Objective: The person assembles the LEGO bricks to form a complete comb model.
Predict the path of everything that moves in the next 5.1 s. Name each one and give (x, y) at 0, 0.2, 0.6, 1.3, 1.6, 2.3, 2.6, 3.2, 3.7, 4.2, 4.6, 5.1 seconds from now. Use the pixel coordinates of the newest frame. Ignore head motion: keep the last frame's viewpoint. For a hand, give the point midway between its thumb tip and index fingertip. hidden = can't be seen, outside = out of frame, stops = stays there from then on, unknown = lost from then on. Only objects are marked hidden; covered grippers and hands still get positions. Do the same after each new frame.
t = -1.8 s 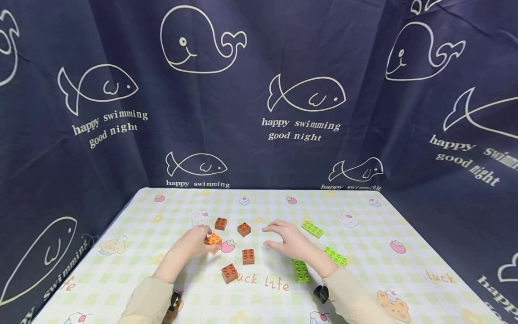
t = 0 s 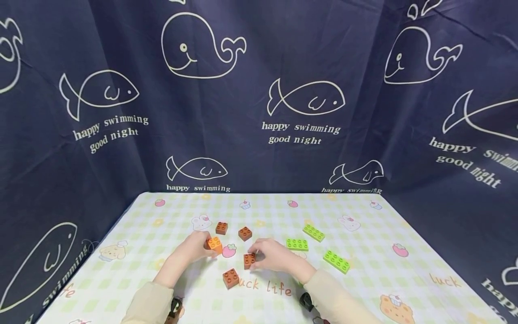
orange square brick: (215, 245) (214, 245) (215, 245) (224, 244) (232, 245) (246, 250) (252, 251) (261, 255) (265, 258) (265, 261) stops
brown square brick: (249, 261) (249, 261) (251, 260) (259, 252) (263, 252) (276, 249) (281, 247) (287, 246) (287, 246) (284, 246) (278, 247) (269, 251)
left hand: (218, 252) (218, 252) (219, 252) (228, 248) (235, 247) (250, 252) (256, 253) (264, 258) (267, 262) stops
right hand: (253, 262) (253, 263) (255, 263) (262, 253) (267, 253) (280, 248) (285, 247) (292, 247) (293, 248) (288, 247) (283, 248) (275, 252)

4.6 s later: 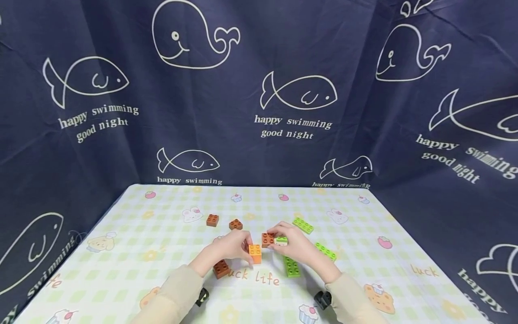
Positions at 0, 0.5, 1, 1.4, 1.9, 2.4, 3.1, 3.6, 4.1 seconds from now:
brown square brick: (268, 239) (260, 243) (256, 245) stops
right hand: (273, 241) (265, 244) (261, 246) (261, 247) (260, 248) (260, 249) (260, 250) (261, 249) (271, 245)

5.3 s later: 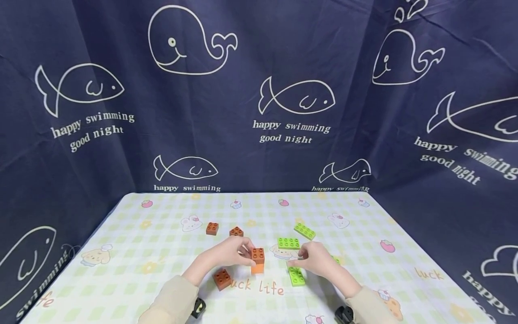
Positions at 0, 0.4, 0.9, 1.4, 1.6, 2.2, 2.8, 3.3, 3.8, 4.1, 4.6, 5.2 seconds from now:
lime green 2x4 plate: (295, 274) (295, 274) (295, 273) (297, 268) (298, 268) (301, 265) (301, 249) (296, 245) (290, 242) (285, 242) (279, 243) (269, 247)
right hand: (298, 263) (298, 268) (296, 271) (298, 270) (301, 271) (304, 268) (305, 252) (301, 247) (294, 245) (289, 244) (281, 245) (271, 249)

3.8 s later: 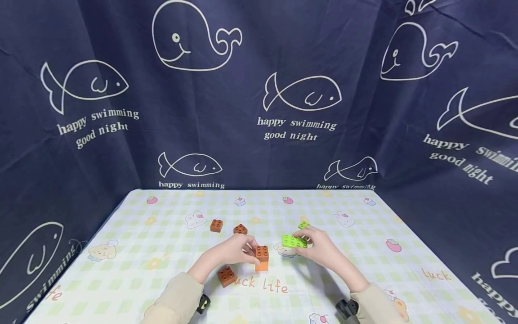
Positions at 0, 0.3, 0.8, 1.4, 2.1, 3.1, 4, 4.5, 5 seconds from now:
lime green 2x4 plate: (295, 241) (290, 241) (283, 242) (273, 246) (269, 247) stops
right hand: (298, 243) (293, 243) (285, 244) (275, 247) (271, 248) (271, 250) stops

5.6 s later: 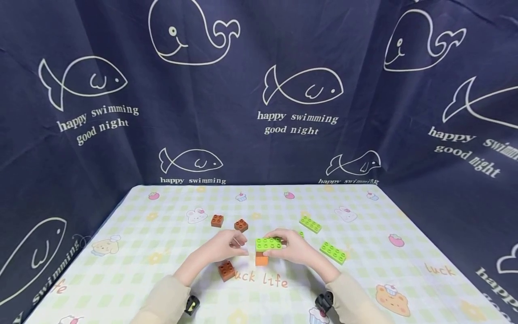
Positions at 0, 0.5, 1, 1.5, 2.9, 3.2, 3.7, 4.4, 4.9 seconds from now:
brown square brick: (227, 270) (227, 270) (227, 270) (228, 270) (234, 251) (236, 248) (242, 239) (245, 233) (253, 234)
left hand: (252, 249) (244, 255) (238, 266) (233, 274) (239, 255) (241, 251) (245, 240) (250, 235) (257, 236)

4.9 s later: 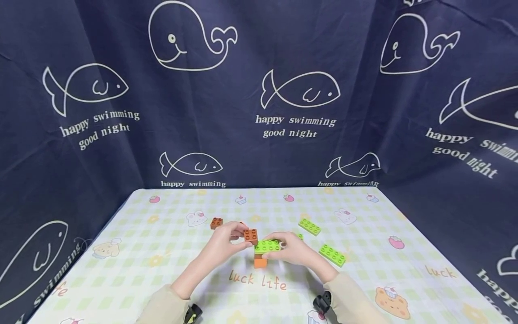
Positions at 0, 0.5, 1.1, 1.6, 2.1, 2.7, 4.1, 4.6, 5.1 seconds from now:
brown square brick: (251, 236) (257, 238) (260, 240) stops
left hand: (255, 238) (261, 239) (264, 241) (266, 243) stops
right hand: (266, 251) (266, 251) (267, 250) (267, 250) (267, 250) (266, 250) (266, 250) (270, 251) (282, 248)

